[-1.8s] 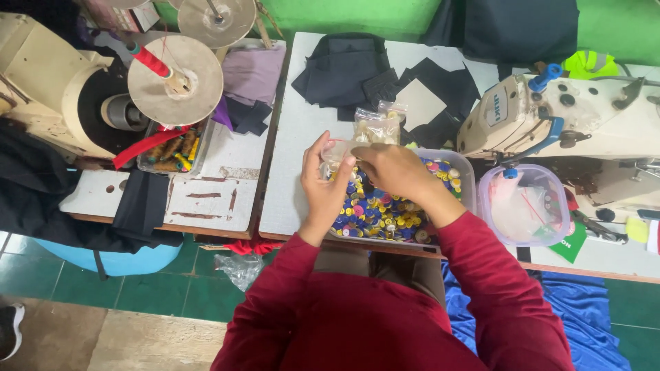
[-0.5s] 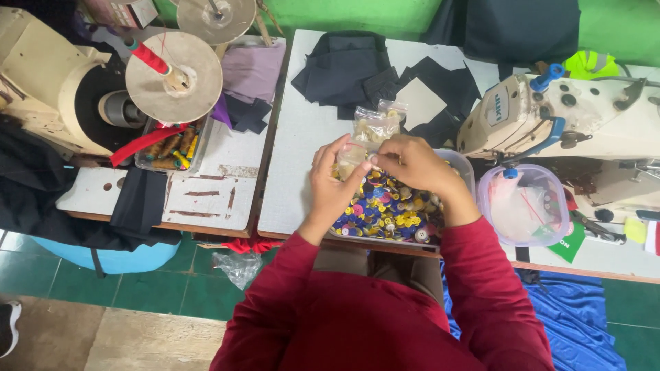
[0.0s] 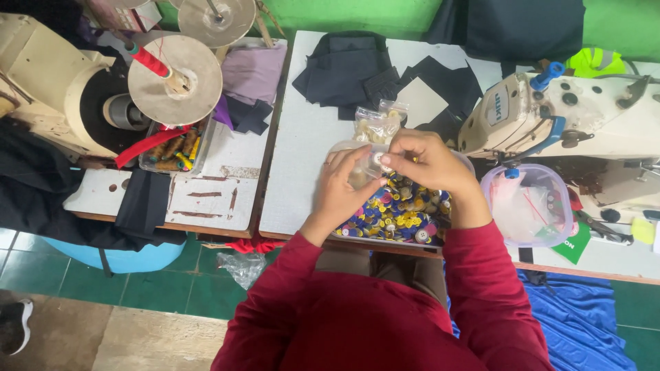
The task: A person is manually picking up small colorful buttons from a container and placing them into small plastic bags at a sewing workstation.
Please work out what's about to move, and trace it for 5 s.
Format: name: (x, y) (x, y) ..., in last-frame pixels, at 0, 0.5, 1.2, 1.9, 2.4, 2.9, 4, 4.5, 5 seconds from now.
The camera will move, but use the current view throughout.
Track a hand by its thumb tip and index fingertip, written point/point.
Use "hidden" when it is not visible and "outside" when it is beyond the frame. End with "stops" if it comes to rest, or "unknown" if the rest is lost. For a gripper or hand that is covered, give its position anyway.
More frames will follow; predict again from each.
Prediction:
small clear zip bag: (364, 169) (362, 169) (337, 158) (352, 164) (365, 170) (363, 168) (354, 154) (348, 161) (345, 163)
left hand: (384, 182)/(370, 147) (384, 181)/(370, 147) (355, 161)/(328, 132) (375, 169)/(354, 139) (383, 182)/(371, 144) (380, 179)/(367, 143) (373, 178)/(339, 131) (365, 165)/(351, 145) (364, 164)/(347, 142)
right hand: (383, 159)/(391, 166) (371, 160)/(371, 165) (349, 210)/(349, 210) (372, 189)/(386, 183) (386, 172)/(379, 167) (384, 172)/(380, 167) (373, 166)/(375, 168) (371, 144)/(362, 138) (347, 187)/(347, 179)

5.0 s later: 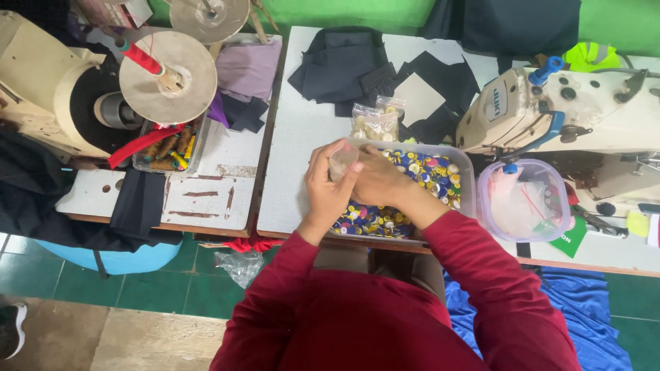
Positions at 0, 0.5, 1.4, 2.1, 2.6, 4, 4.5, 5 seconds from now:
small clear zip bag: (342, 161) (352, 156) (359, 165) (357, 172) (363, 167) (367, 165) (367, 167) (357, 157)
small white button: hidden hidden hidden hidden hidden (394, 157) (374, 161) hidden
left hand: (361, 162)/(343, 140) (360, 162)/(351, 132) (376, 171)/(367, 148) (377, 177)/(355, 161) (381, 177)/(364, 147) (378, 179)/(366, 148) (379, 179)/(368, 150) (373, 171)/(350, 144)
right hand: (344, 185)/(344, 177) (392, 161)/(382, 160) (393, 168)/(385, 165) (368, 173)/(353, 171) (378, 156)/(369, 156) (399, 156)/(393, 149) (371, 159)/(370, 156) (385, 176)/(380, 174)

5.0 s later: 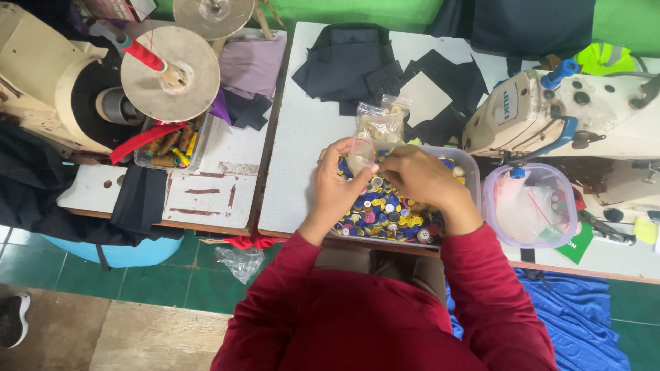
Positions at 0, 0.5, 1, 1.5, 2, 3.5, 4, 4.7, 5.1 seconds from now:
left hand: (376, 170)/(353, 143) (378, 171)/(356, 142) (380, 172)/(358, 143) (376, 173)/(360, 142) (377, 172)/(360, 142) (375, 169)/(353, 142) (379, 172)/(359, 142) (379, 177)/(366, 148) (379, 174)/(361, 150)
right hand: (388, 176)/(383, 174) (388, 184)/(378, 174) (396, 165)/(388, 161) (402, 164)/(392, 160) (388, 170)/(386, 169) (382, 184)/(369, 180) (388, 167)/(381, 167) (380, 154)/(374, 144) (371, 171)/(372, 158)

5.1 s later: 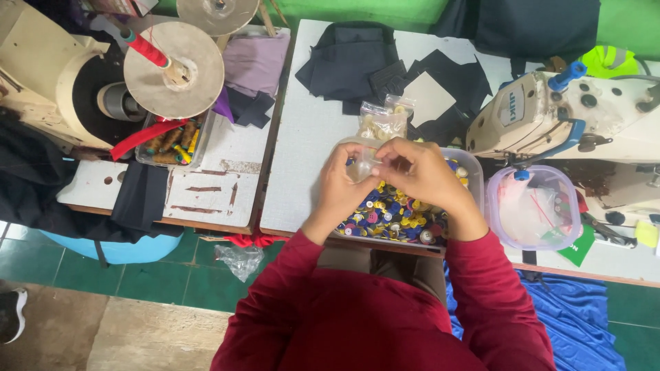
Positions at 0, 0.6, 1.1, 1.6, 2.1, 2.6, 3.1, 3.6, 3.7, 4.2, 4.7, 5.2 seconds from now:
left hand: (382, 173)/(365, 149) (378, 164)/(353, 143) (381, 169)/(358, 147) (381, 168)/(359, 146) (378, 163)/(353, 141) (379, 164)/(353, 142) (380, 163)/(354, 143) (379, 163)/(354, 143) (379, 164)/(355, 143) (381, 165)/(357, 144) (382, 171)/(363, 147) (388, 175)/(367, 149)
right hand: (375, 171)/(376, 157) (380, 192)/(374, 184) (398, 151)/(397, 150) (394, 143)/(395, 137) (372, 187)/(365, 187) (402, 157)/(392, 159) (388, 169)/(387, 170) (400, 158)/(392, 156) (402, 156)/(392, 155) (398, 175)/(393, 173) (395, 164)/(397, 162) (398, 143)/(400, 140)

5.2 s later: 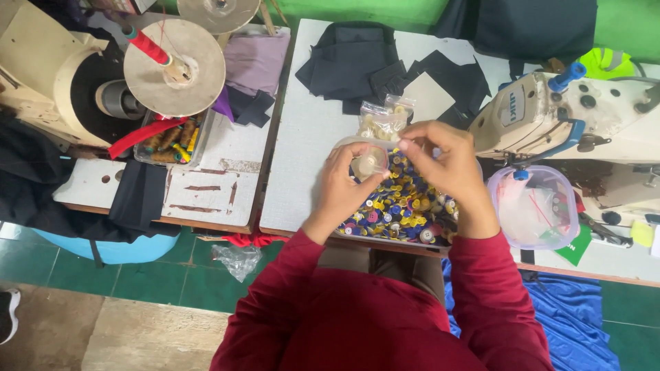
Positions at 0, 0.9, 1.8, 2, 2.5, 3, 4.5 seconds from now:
small clear zip bag: (368, 164) (370, 162) (369, 163) (372, 163) (372, 166) (373, 165) (380, 170)
small white button: hidden hidden (435, 197) (426, 160) (385, 157) hidden hidden
left hand: (389, 175)/(369, 149) (389, 175)/(369, 150) (389, 175)/(369, 151) (389, 177)/(370, 152) (390, 177)/(374, 152) (395, 177)/(370, 149) (378, 160)/(388, 157)
right hand: (400, 143)/(402, 140) (434, 187)/(422, 179) (439, 199)/(433, 193) (427, 160)/(430, 156) (396, 160)/(384, 155) (393, 163)/(389, 161) (394, 161)/(391, 155)

